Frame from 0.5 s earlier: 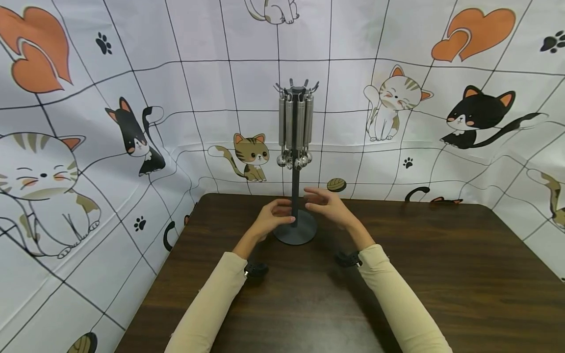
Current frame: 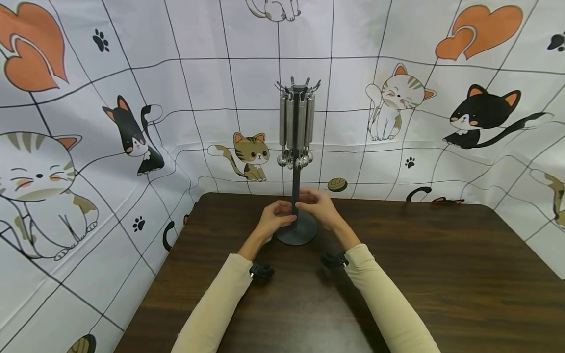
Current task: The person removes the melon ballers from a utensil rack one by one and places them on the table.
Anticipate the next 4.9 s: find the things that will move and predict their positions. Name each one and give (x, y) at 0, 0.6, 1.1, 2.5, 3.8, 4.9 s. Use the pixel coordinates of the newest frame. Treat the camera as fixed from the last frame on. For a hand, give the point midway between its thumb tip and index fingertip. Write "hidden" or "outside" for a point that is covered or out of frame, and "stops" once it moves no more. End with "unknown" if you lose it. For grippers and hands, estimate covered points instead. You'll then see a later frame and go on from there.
dark gray utensil rack: (297, 173) (304, 174) (323, 178) (359, 184) stops
steel melon baller: (290, 129) (290, 129) (290, 129) (290, 129) (290, 129) (362, 141)
left hand: (291, 211) (299, 213) (315, 219) (346, 225) (329, 152) (355, 139)
right hand: (293, 197) (300, 199) (316, 205) (349, 213) stops

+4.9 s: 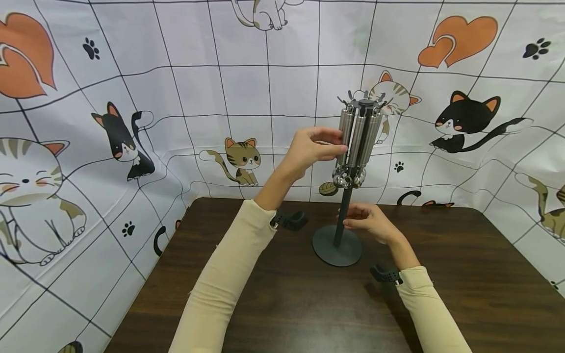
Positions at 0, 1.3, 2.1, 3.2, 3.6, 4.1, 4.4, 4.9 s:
steel melon baller: (345, 145) (342, 142) (315, 164) (255, 211) (246, 220) (243, 223) stops
left hand: (340, 143) (336, 142) (309, 161) (253, 207) (245, 215) (242, 220) stops

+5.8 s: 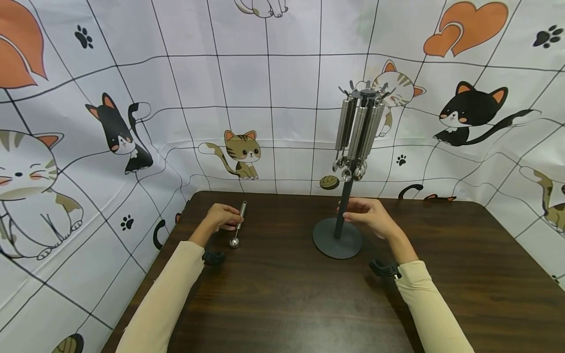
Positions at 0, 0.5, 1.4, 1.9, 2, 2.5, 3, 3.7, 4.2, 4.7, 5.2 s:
left hand: (239, 216) (239, 216) (240, 197) (267, 171) (276, 167) (320, 146) (340, 137) (352, 138) (351, 139) (351, 138) (347, 135)

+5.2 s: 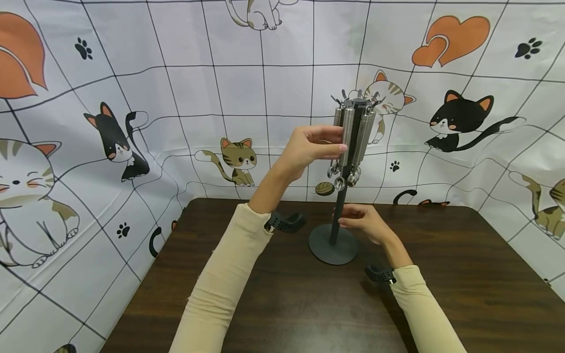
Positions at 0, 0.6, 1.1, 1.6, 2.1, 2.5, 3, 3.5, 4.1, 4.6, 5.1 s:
steel melon baller: (345, 144) (312, 169) (285, 193) (264, 209) (251, 218) (248, 222) (246, 225) stops
left hand: (340, 141) (308, 164) (281, 185) (262, 200) (249, 211) (246, 215) stops

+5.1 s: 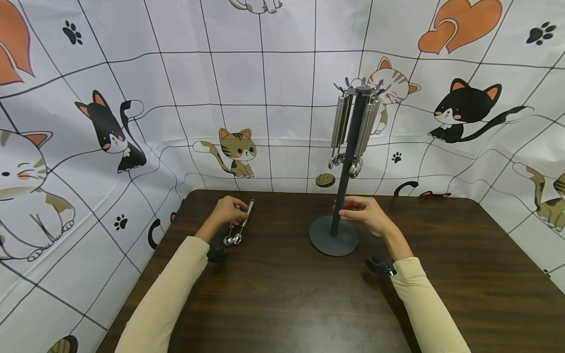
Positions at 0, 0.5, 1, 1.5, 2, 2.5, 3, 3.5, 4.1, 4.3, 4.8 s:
steel melon baller: (335, 131) (335, 131) (335, 131) (335, 131) (335, 131) (338, 131) (338, 130) (337, 129) (332, 125) (330, 126) (310, 152)
left hand: (245, 211) (249, 201) (275, 172) (311, 141) (326, 130) (333, 130) (333, 128) (331, 127) (328, 125) (326, 126) (306, 147)

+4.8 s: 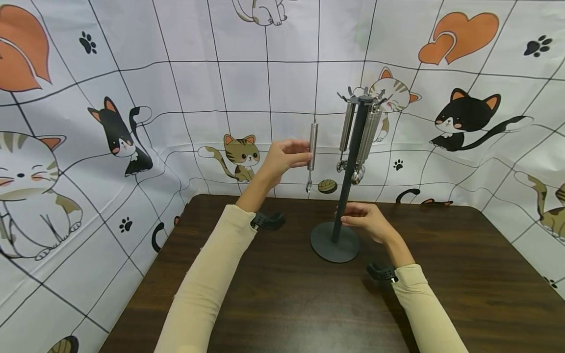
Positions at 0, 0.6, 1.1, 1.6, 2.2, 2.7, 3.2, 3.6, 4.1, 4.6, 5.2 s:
steel melon baller: (312, 157) (287, 189) (268, 207) (262, 215) (259, 219) (259, 220) (259, 223) stops
left hand: (307, 152) (284, 183) (267, 199) (260, 208) (258, 212) (257, 215) (260, 218) (259, 218) (257, 217) (260, 213) (284, 186)

